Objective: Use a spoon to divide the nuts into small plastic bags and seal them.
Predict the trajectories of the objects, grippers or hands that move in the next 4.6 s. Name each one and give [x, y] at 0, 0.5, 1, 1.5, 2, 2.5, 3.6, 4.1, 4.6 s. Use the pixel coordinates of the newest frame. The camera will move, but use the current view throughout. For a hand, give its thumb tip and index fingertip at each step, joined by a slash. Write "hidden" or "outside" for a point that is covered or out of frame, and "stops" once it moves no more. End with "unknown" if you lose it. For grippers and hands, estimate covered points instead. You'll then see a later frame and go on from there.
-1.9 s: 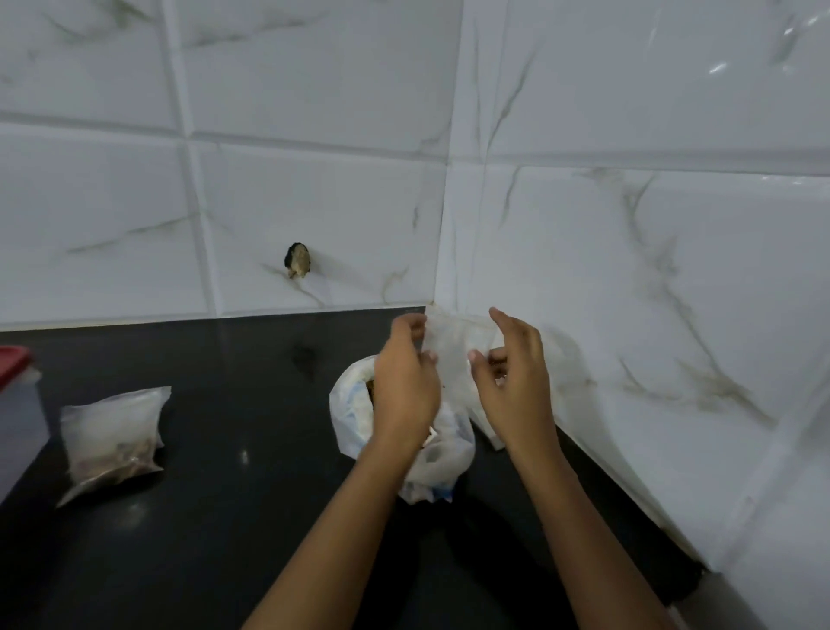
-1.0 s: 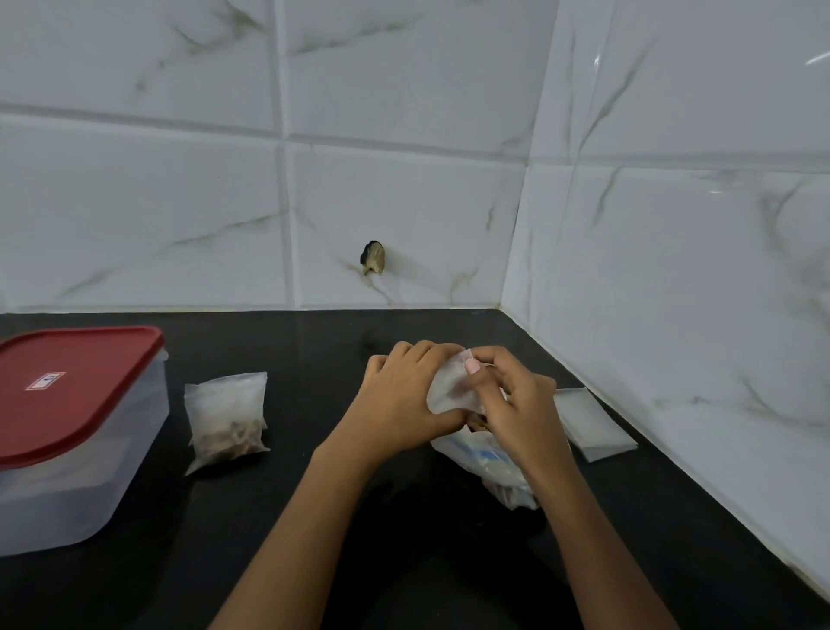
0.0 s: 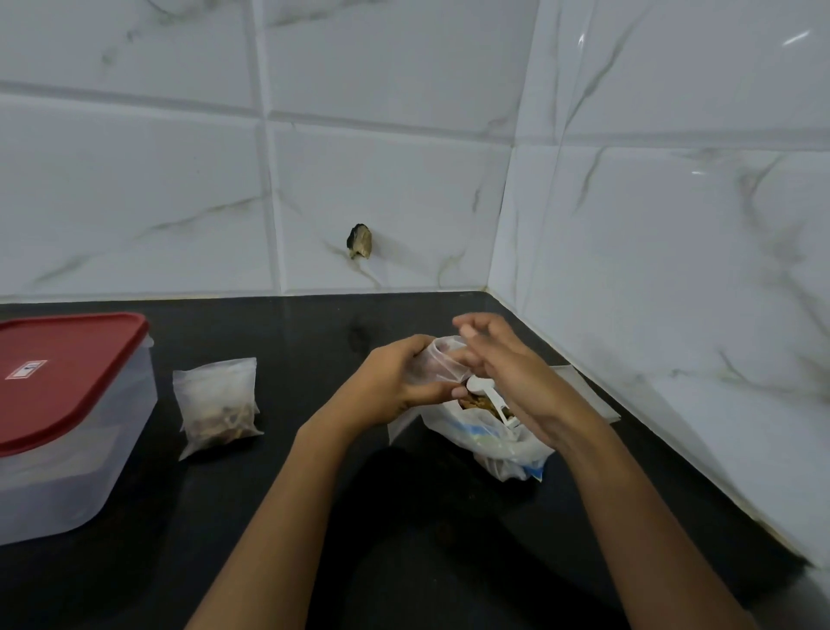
small clear zip bag: [434, 370] [427, 375] [424, 389] [425, 392] [426, 391] [422, 384] [428, 368] [428, 375] [421, 385]
white plastic spoon: [493, 396] [493, 396] [489, 378] [504, 393] [498, 397] [501, 393] [444, 361] [496, 371] [477, 398]
left hand: [468, 388]/[456, 350] [465, 389]/[445, 339] [454, 402]/[434, 356] [455, 404]/[436, 360] [460, 394]/[444, 371] [457, 381]/[444, 362] [462, 381]/[441, 343] [455, 390]/[429, 350] [444, 399]/[421, 365]
right hand: [454, 332]/[441, 321] [478, 340]/[480, 328] [505, 376]/[494, 370] [518, 403]/[511, 383] [517, 389]/[506, 385] [518, 394]/[508, 396] [476, 368]/[452, 360] [514, 363]/[499, 353] [495, 385]/[478, 392]

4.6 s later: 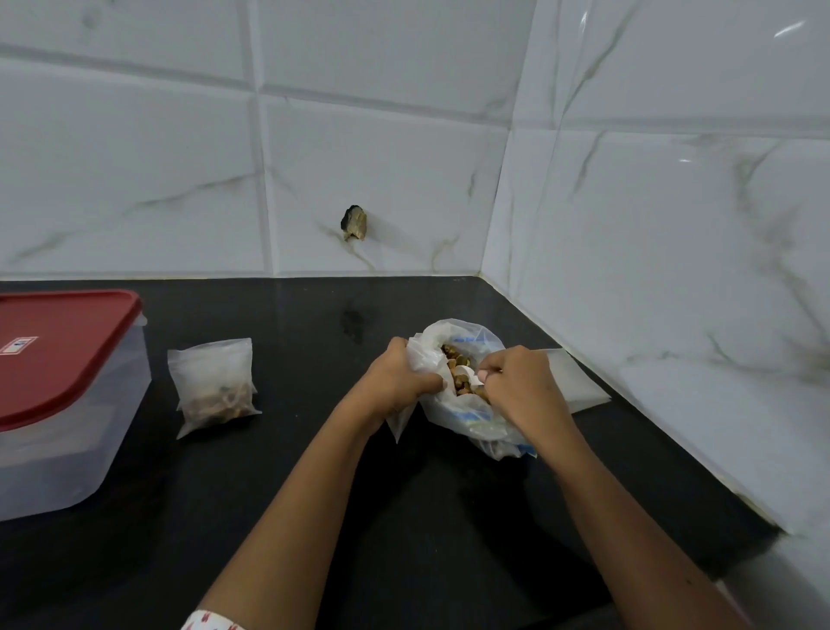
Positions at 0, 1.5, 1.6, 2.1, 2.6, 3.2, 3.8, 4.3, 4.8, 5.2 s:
small clear zip bag: [419, 366] [432, 351] [428, 349] [428, 343] [418, 367] [411, 384] [417, 381] [413, 360] [428, 350] [417, 342]
white plastic spoon: [475, 378] [460, 337] [453, 338] [447, 318] [480, 355] [467, 362] [479, 372] [489, 365] [488, 331] [442, 332]
left hand: [442, 380]/[419, 346] [472, 366]/[442, 329] [470, 361]/[441, 328] [468, 352]/[438, 319] [439, 382]/[406, 344] [440, 385]/[411, 366] [461, 376]/[425, 350] [448, 362]/[402, 328] [463, 363]/[425, 319] [458, 347]/[424, 321]
right hand: [492, 366]/[475, 373] [476, 331]/[461, 332] [470, 327]/[451, 327] [487, 338]/[462, 326] [499, 358]/[486, 351] [481, 364]/[467, 357] [493, 370]/[482, 373] [504, 366]/[492, 367] [503, 334]/[487, 330] [460, 325]/[441, 320]

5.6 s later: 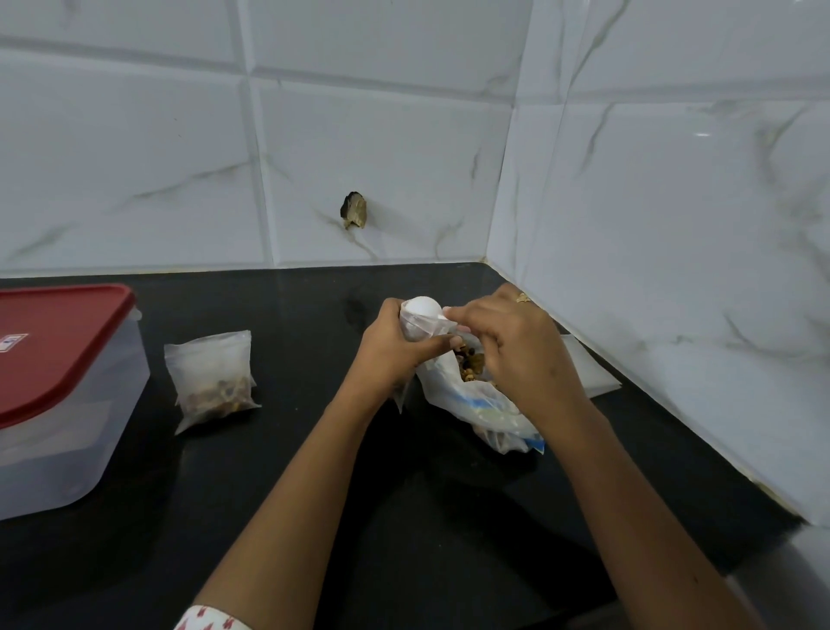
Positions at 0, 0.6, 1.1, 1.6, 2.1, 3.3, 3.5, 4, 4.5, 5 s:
small clear zip bag: [419, 329] [412, 322] [392, 317] [399, 328] [404, 328] [406, 335] [408, 334] [407, 336] [409, 338] [401, 335]
white plastic spoon: [432, 310] [470, 357] hidden hidden hidden hidden hidden hidden hidden [478, 365]
left hand: [458, 333]/[421, 304] [448, 324]/[402, 292] [422, 310]/[377, 288] [394, 292]/[393, 296] [409, 296]/[410, 301] [400, 294]/[398, 300] [406, 289]/[403, 297] [389, 292]/[394, 298] [409, 296]/[408, 302] [395, 296]/[396, 306]
right hand: [477, 324]/[449, 309] [469, 322]/[473, 329] [417, 301]/[413, 299] [433, 294]/[438, 275] [432, 299]/[436, 279] [422, 306]/[427, 282] [428, 306]/[427, 286] [411, 298]/[418, 292] [415, 299]/[416, 302] [430, 302]/[428, 310]

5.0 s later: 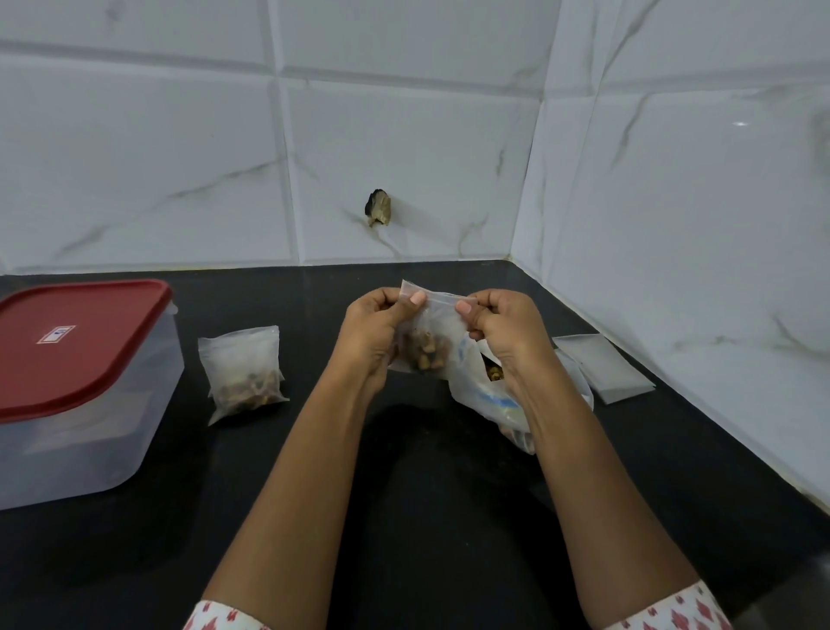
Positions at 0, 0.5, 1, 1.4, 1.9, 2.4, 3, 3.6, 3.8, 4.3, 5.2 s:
small clear zip bag: [428, 331] [418, 333] [286, 352] [249, 373] [241, 367] [241, 391] stops
small clear zip bag: hidden hidden hidden hidden hidden hidden [613, 353] [607, 349] [619, 334] [514, 306] [468, 341]
left hand: [422, 293]/[423, 302] [393, 293]/[402, 301] [243, 307]/[249, 309] [202, 347]/[213, 348] [206, 341]/[207, 338] [340, 303]/[291, 261] [599, 337]/[582, 299] [598, 358]/[572, 333] [605, 325]/[588, 295] [491, 278]/[491, 259] [502, 354]/[486, 315]
right hand: [456, 299]/[455, 306] [452, 292]/[451, 302] [323, 305]/[320, 312] [274, 331]/[276, 340] [272, 330]/[276, 339] [391, 284]/[387, 268] [631, 332]/[609, 315] [635, 360]/[618, 332] [644, 343]/[640, 312] [538, 285]/[543, 276] [480, 287]/[484, 249]

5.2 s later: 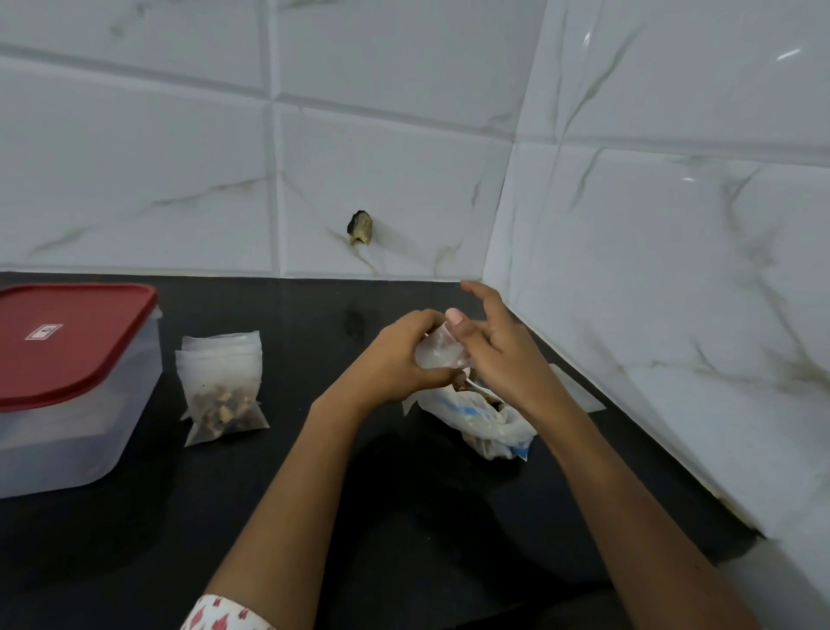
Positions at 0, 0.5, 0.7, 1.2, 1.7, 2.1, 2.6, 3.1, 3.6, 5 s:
white plastic spoon: [480, 388] [467, 376] [476, 366] [494, 388] [482, 384] [480, 382] [483, 380] [495, 373] [488, 339] [468, 354]
small clear zip bag: [437, 355] [421, 370] [417, 379] [417, 384] [422, 386] [421, 383] [427, 377] [422, 367] [427, 370] [411, 376]
left hand: [467, 368]/[454, 333] [456, 383]/[439, 345] [448, 395]/[437, 353] [445, 400]/[434, 356] [451, 405]/[442, 363] [448, 399]/[437, 357] [460, 390]/[450, 352] [452, 372]/[435, 335] [460, 377]/[438, 338] [442, 382]/[413, 344]
right hand: [449, 307]/[455, 274] [485, 386]/[482, 389] [494, 361]/[495, 367] [513, 377]/[495, 372] [498, 377]/[486, 368] [501, 367]/[487, 363] [507, 374]/[489, 373] [525, 381]/[505, 374] [524, 348]/[505, 344] [494, 360]/[475, 345]

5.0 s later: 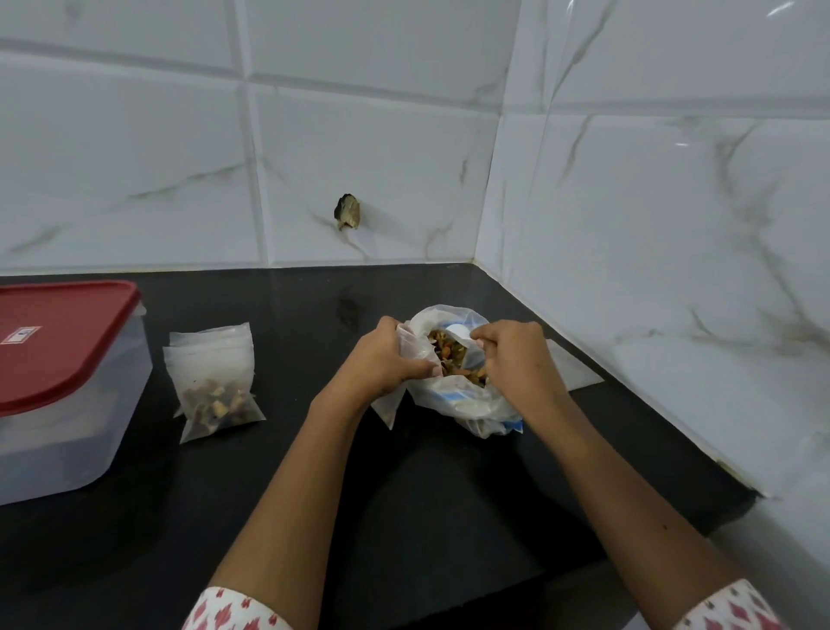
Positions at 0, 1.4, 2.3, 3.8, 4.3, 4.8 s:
white plastic spoon: [464, 334] [494, 345] [463, 327] [459, 346] [467, 352] [487, 342]
small clear zip bag: [407, 360] [410, 352] [422, 347] [403, 361] [413, 360] [414, 349]
left hand: [439, 364]/[408, 327] [450, 349]/[417, 309] [461, 359]/[432, 313] [426, 364]/[405, 327] [435, 365]/[419, 327] [446, 352]/[420, 315]
right hand: [490, 339]/[471, 324] [525, 358]/[503, 349] [493, 327]/[472, 326] [477, 340]/[457, 338] [483, 354]/[467, 352] [515, 352]/[497, 345]

